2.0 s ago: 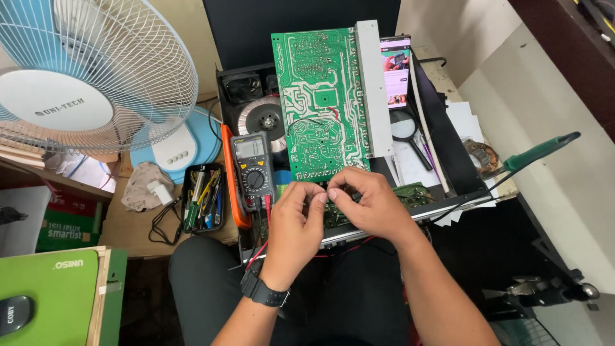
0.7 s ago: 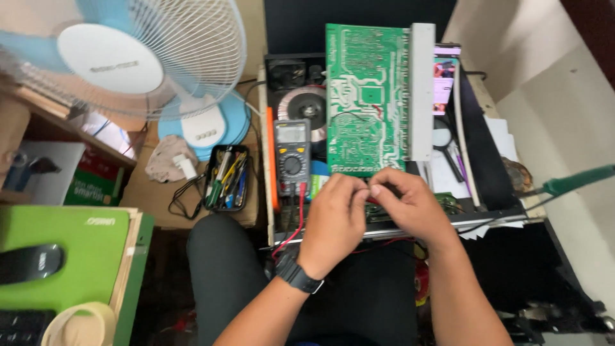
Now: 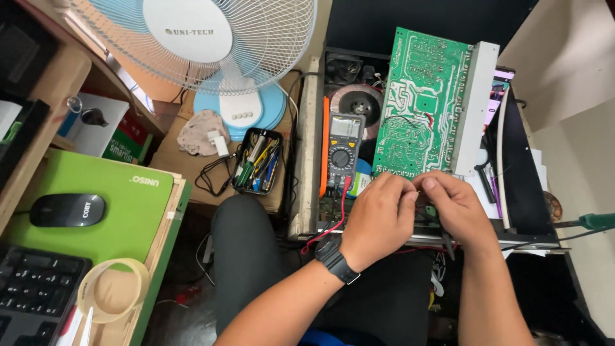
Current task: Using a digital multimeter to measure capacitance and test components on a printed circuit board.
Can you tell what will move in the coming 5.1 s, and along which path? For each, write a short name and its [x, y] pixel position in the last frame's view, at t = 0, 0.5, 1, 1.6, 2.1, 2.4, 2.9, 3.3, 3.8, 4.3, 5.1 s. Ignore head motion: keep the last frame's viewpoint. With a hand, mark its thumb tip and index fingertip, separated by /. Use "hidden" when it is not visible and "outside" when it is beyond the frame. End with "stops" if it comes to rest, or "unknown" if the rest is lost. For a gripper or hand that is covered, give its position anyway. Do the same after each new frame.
red multimeter probe with lead: [329, 231] [329, 231] [329, 231] [329, 231] [352, 268] [323, 271] [381, 258] [408, 239] [429, 251] [464, 244] [518, 293]
black multimeter probe with lead: hidden hidden [431, 219] [431, 219] [369, 277] [377, 274] [390, 270] [407, 260] [439, 257] [462, 253] [549, 275]
tiny electronic component: hidden hidden [322, 251] [349, 270] hidden hidden hidden hidden hidden hidden hidden
left hand: [411, 193]/[411, 196] [415, 201]/[415, 200] [316, 253]/[321, 258] [342, 270]/[346, 274] [326, 269]/[328, 268] [365, 314]/[368, 317] [292, 265]/[300, 268] [297, 261]/[304, 266] [391, 308]/[395, 308] [436, 292]/[431, 299] [402, 260]/[400, 267]
right hand: [427, 178]/[410, 186] [425, 191]/[418, 189] [394, 238]/[386, 239] [363, 267]/[355, 253] [358, 292]/[353, 310] [358, 288]/[366, 294] [446, 250]/[445, 246] [492, 222]/[489, 228] [452, 261]/[438, 253] [481, 236]/[473, 230] [544, 240]/[499, 245]

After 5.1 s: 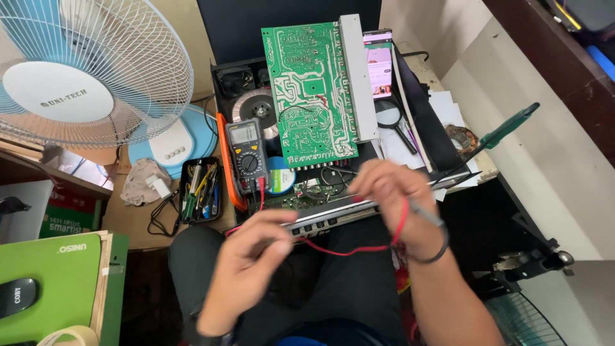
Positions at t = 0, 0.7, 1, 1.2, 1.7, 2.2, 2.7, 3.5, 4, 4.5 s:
red multimeter probe with lead: [384, 235] [274, 223] [279, 200] [276, 199] [311, 207] [336, 216] [326, 213] [326, 205] [331, 199] [328, 195]
black multimeter probe with lead: [417, 209] [404, 212] [412, 221] [390, 234] [354, 238] [360, 241] [350, 231] [343, 223] [346, 219] [344, 214]
tiny electronic component: hidden [293, 255] hidden hidden hidden hidden [287, 236] [280, 228] [285, 221] [284, 218]
left hand: [286, 241]/[292, 248] [285, 249]/[294, 252] [293, 231]/[297, 237] [297, 228]/[300, 232] [314, 238]/[321, 236] [322, 243]/[328, 242] [281, 235]/[286, 235] [272, 224]/[279, 225] [279, 217]/[284, 218] [279, 216]/[283, 213]
right hand: [380, 181]/[361, 197] [386, 190]/[337, 184] [383, 186]/[383, 195] [353, 229]/[352, 222] [330, 220]/[314, 211] [329, 222]/[319, 216] [329, 212]/[324, 207] [318, 211]/[313, 195] [320, 208]/[317, 183] [315, 203]/[313, 184]

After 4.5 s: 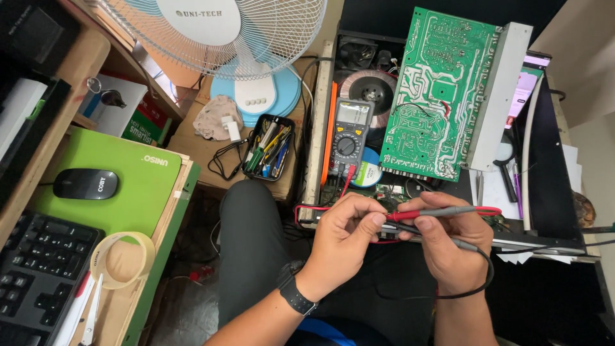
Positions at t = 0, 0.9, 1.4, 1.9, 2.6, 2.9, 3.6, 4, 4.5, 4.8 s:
red multimeter probe with lead: [430, 212] [446, 185] [422, 167] [418, 172] [414, 175] [413, 177] [439, 183] [440, 180] [436, 184] [435, 184]
black multimeter probe with lead: [440, 238] [457, 214] [430, 194] [424, 197] [420, 202] [418, 204] [446, 209] [449, 205] [440, 209] [440, 210]
tiny electronic component: [385, 220] [361, 208] [345, 207] [340, 206] [341, 207] [341, 206] [356, 214] [398, 202] stops
left hand: [381, 216]/[384, 214] [355, 210]/[359, 206] [338, 207]/[342, 209] [331, 204]/[335, 205] [334, 208]/[338, 208] [334, 208]/[338, 208] [349, 214]/[353, 212] [393, 204]/[394, 202] stops
right hand: [421, 218]/[425, 196] [439, 187]/[442, 174] [416, 168]/[417, 156] [408, 173]/[410, 160] [405, 177]/[406, 164] [402, 180]/[403, 167] [430, 187]/[433, 172] [434, 182]/[436, 169] [420, 185]/[423, 172] [418, 187]/[421, 174]

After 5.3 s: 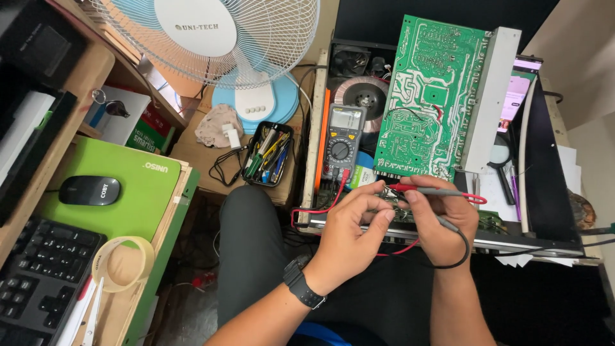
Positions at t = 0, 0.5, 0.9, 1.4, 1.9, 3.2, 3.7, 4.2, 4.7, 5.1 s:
red multimeter probe with lead: [428, 190] [433, 188] [430, 186] [442, 190] [423, 192] [424, 199] stops
tiny electronic component: [393, 209] [362, 213] [361, 192] [381, 180] [378, 177] [383, 182] stops
left hand: [387, 212]/[389, 210] [355, 216]/[361, 214] [355, 196]/[359, 195] [372, 179]/[379, 185] [370, 177]/[376, 182] [377, 186]/[376, 189] stops
right hand: [409, 191]/[413, 179] [419, 189]/[421, 180] [417, 188]/[420, 177] [426, 188]/[431, 180] [402, 188]/[408, 179] [408, 194]/[412, 187] stops

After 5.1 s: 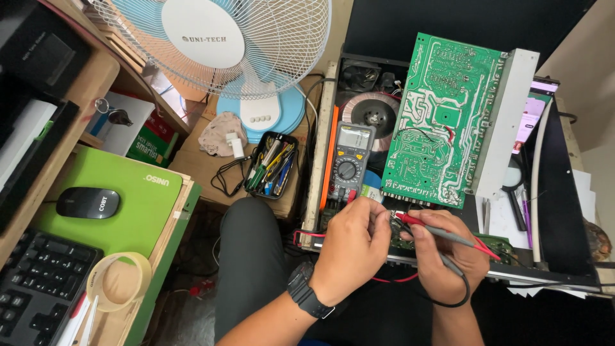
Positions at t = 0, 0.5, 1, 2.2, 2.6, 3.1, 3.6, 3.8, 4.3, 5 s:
red multimeter probe with lead: [434, 230] [436, 229] [438, 228] [430, 229] [448, 224] [444, 224] [442, 226] [438, 229] stops
tiny electronic component: [391, 211] [389, 213] [336, 194] [370, 228] [389, 213] [393, 215] [386, 208] [387, 209] [391, 211] [392, 212]
left hand: [383, 217]/[381, 218] [381, 216]/[380, 218] [328, 194]/[333, 198] [362, 231]/[368, 225] [380, 225]/[388, 215] [385, 232]/[386, 224] [379, 211]/[386, 212] [379, 213]/[386, 207] [383, 213]/[389, 209] [384, 213]/[389, 211]
right hand: [417, 228]/[424, 220] [418, 227]/[424, 219] [418, 224]/[424, 215] [411, 226]/[417, 220] [431, 215]/[437, 208] [428, 216]/[434, 210] [425, 218]/[431, 213] [417, 221]/[425, 217] stops

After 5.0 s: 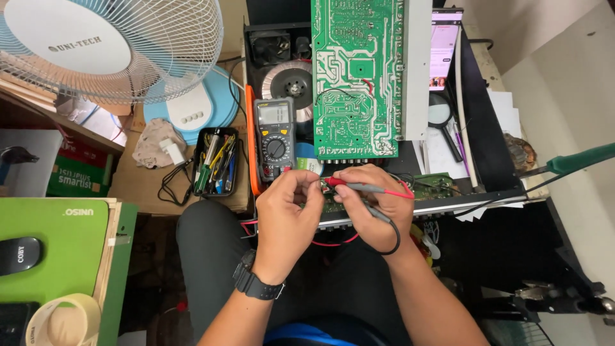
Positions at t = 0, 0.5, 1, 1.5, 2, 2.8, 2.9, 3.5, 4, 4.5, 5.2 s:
tiny electronic component: [321, 180] [320, 179] [320, 179] [319, 179] [316, 182] [311, 178] stops
left hand: [313, 182]/[317, 179] [312, 183]/[317, 181] [312, 184]/[317, 181] [311, 184]/[317, 180] [310, 189]/[315, 184] [304, 185]/[306, 181] stops

